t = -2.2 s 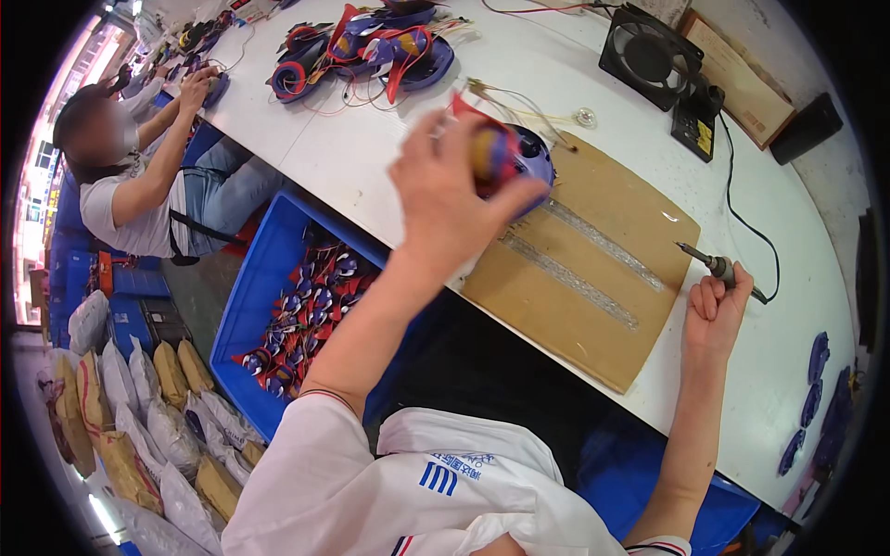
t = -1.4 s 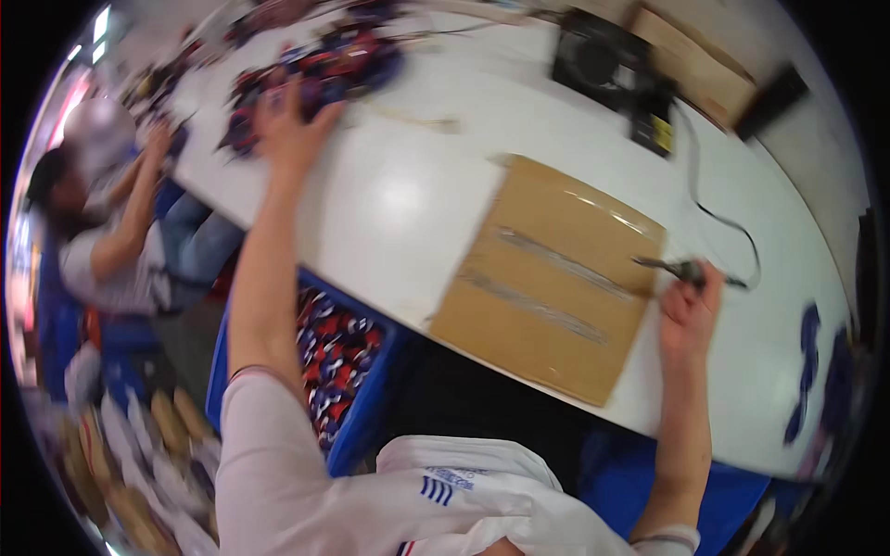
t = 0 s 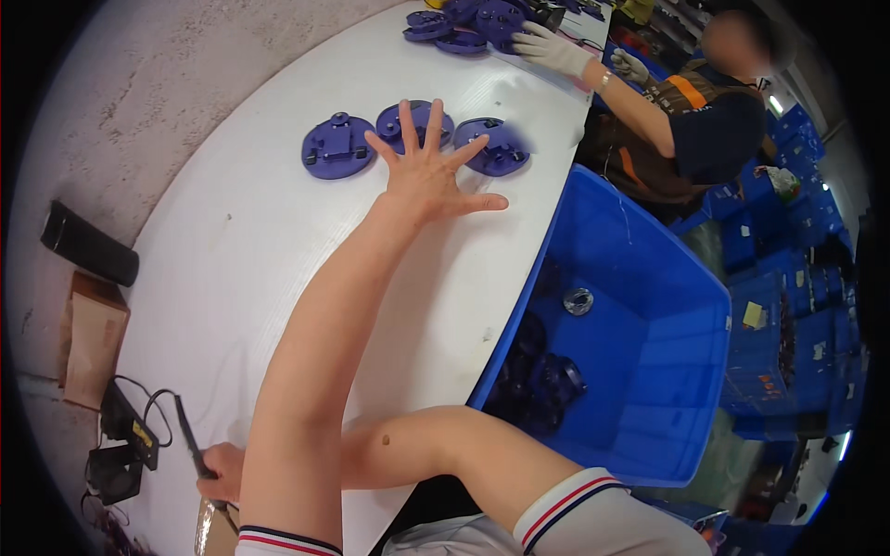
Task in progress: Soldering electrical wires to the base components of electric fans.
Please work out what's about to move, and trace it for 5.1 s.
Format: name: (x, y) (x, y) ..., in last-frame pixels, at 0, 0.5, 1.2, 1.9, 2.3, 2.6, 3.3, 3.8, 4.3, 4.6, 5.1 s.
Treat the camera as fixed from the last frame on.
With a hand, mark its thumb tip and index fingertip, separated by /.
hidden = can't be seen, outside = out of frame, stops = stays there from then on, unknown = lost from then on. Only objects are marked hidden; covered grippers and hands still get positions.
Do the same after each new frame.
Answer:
soldering iron: (203, 466) (203, 466) (204, 463) (192, 427) (200, 425) (205, 437) (204, 352) (214, 348) (210, 365) (207, 371) (209, 390)
purple plastic fan base: (492, 146) (484, 195) (417, 357) (396, 544) outside outside outside stops
purple plastic fan base: (339, 147) (308, 203) (253, 414) stops
purple plastic fan base: (414, 128) (392, 179) (302, 340) (319, 328) stops
left hand: (496, 205)/(471, 136) (473, 283)/(453, 202) (436, 378)/(366, 314) (434, 544)/(332, 516) outside outside outside outside outside outside unknown
right hand: (212, 491)/(223, 491) (206, 484)/(221, 484) (196, 447)/(207, 456) (183, 406)/(193, 417) (190, 410)/(196, 421) (194, 421)/(201, 432) (204, 346)/(211, 355) (204, 341)/(211, 350) (198, 355)/(205, 364) (195, 362)/(202, 371) (202, 375)/(209, 384)

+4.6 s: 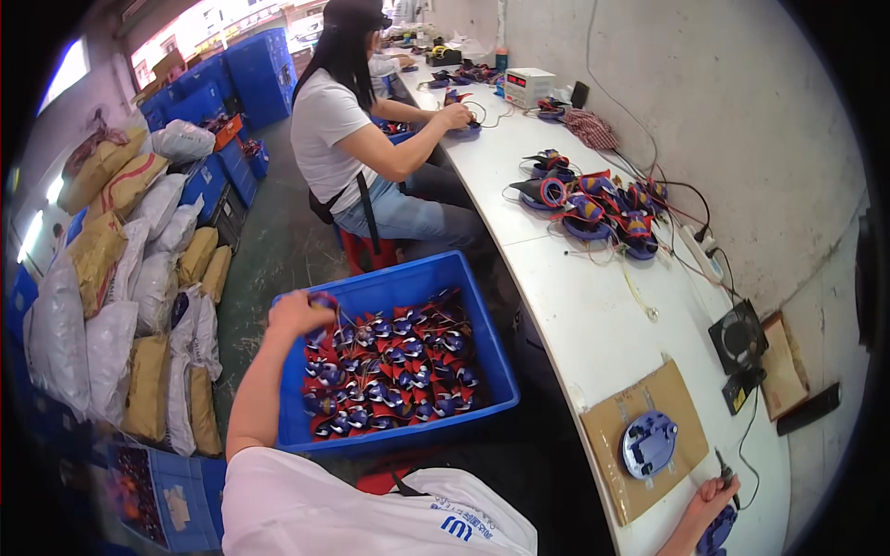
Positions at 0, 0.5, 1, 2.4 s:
red and purple fan body with wires: (320, 309) (596, 227) (627, 300) (625, 289)
left hand: (328, 320)/(310, 311) (606, 249)/(610, 217) (611, 313)/(638, 307) (515, 315)/(528, 308)

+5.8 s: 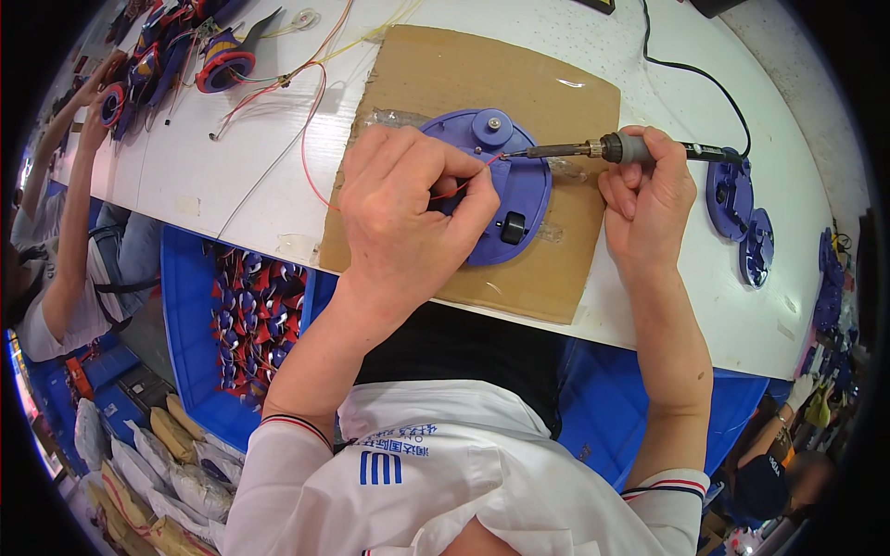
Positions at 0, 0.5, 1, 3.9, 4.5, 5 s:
soldering iron: (622, 147) hidden hidden (637, 140) (645, 136) (665, 126)
left hand: (466, 176)/(468, 186) (466, 173)/(469, 180) (470, 176)/(471, 179) (471, 173)/(470, 180) (425, 173)/(418, 154) (184, 266)/(193, 245)

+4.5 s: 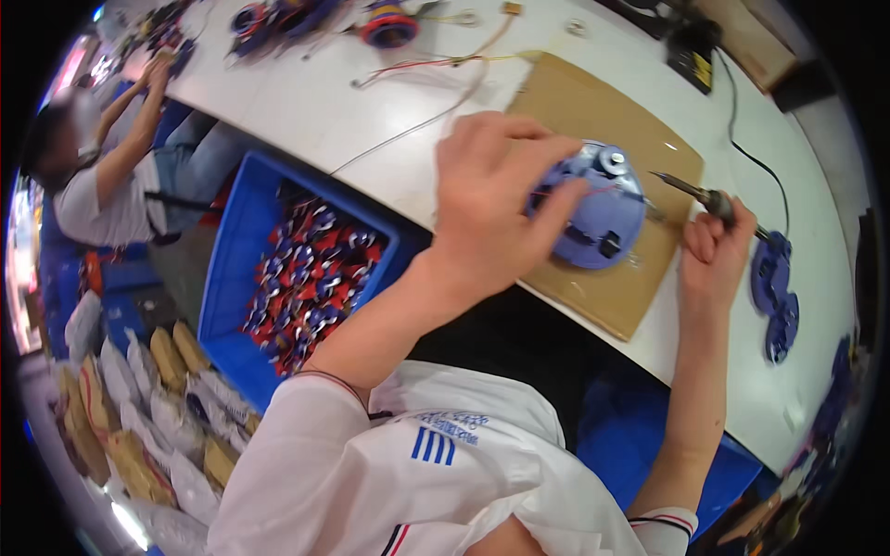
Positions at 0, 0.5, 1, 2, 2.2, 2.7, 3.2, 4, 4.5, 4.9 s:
soldering iron: (715, 203) (733, 197) (678, 224) (672, 226) (671, 226) (688, 219) (747, 210) (738, 213) (739, 201) (740, 190)
purple plastic fan base: (587, 206) (587, 206) (587, 206) (587, 206) (587, 206) (587, 206) (587, 206) (587, 206) (412, 43) (403, 22)
red and purple fan body with wires: (389, 25) (389, 25) (389, 25) (389, 25) (389, 25) (389, 25) (389, 25) (384, 4) (394, 31) (386, 6)
left hand: (556, 178)/(560, 160) (276, 189)/(291, 175) (520, 227)/(519, 216) unknown
right hand: (735, 200)/(721, 194) (749, 191)/(733, 188) (711, 210)/(688, 201) unknown

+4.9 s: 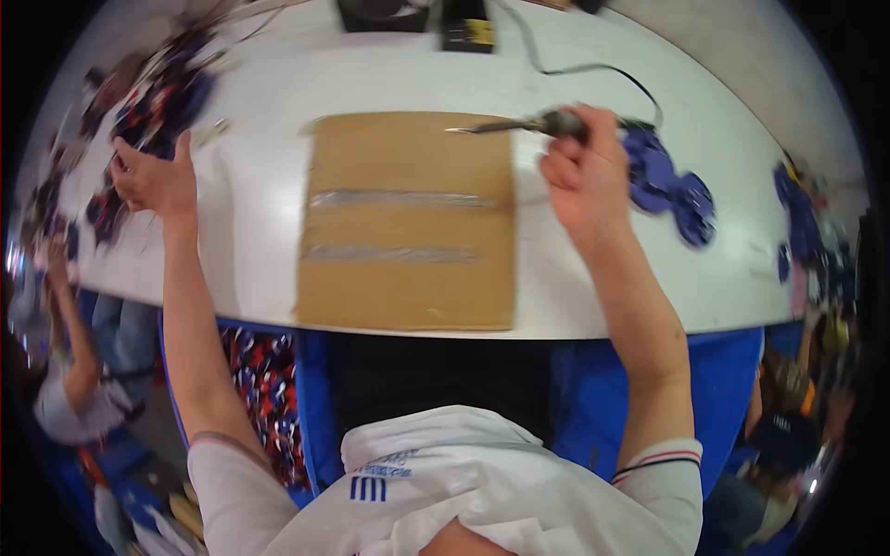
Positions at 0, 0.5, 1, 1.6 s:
soldering iron: (560, 125) (638, 60) (599, 123) (615, 109)
purple plastic fan base: (187, 182) (160, 172) hidden hidden
red and purple fan body with wires: (169, 178) (142, 163) hidden hidden
left hand: (198, 130)/(147, 130) (651, 206)/(638, 154) (280, 278)/(244, 236) (272, 425)/(269, 432)
right hand: (580, 104)/(568, 113) (659, 58)/(642, 66) (608, 115)/(596, 122) (614, 111)/(612, 117)

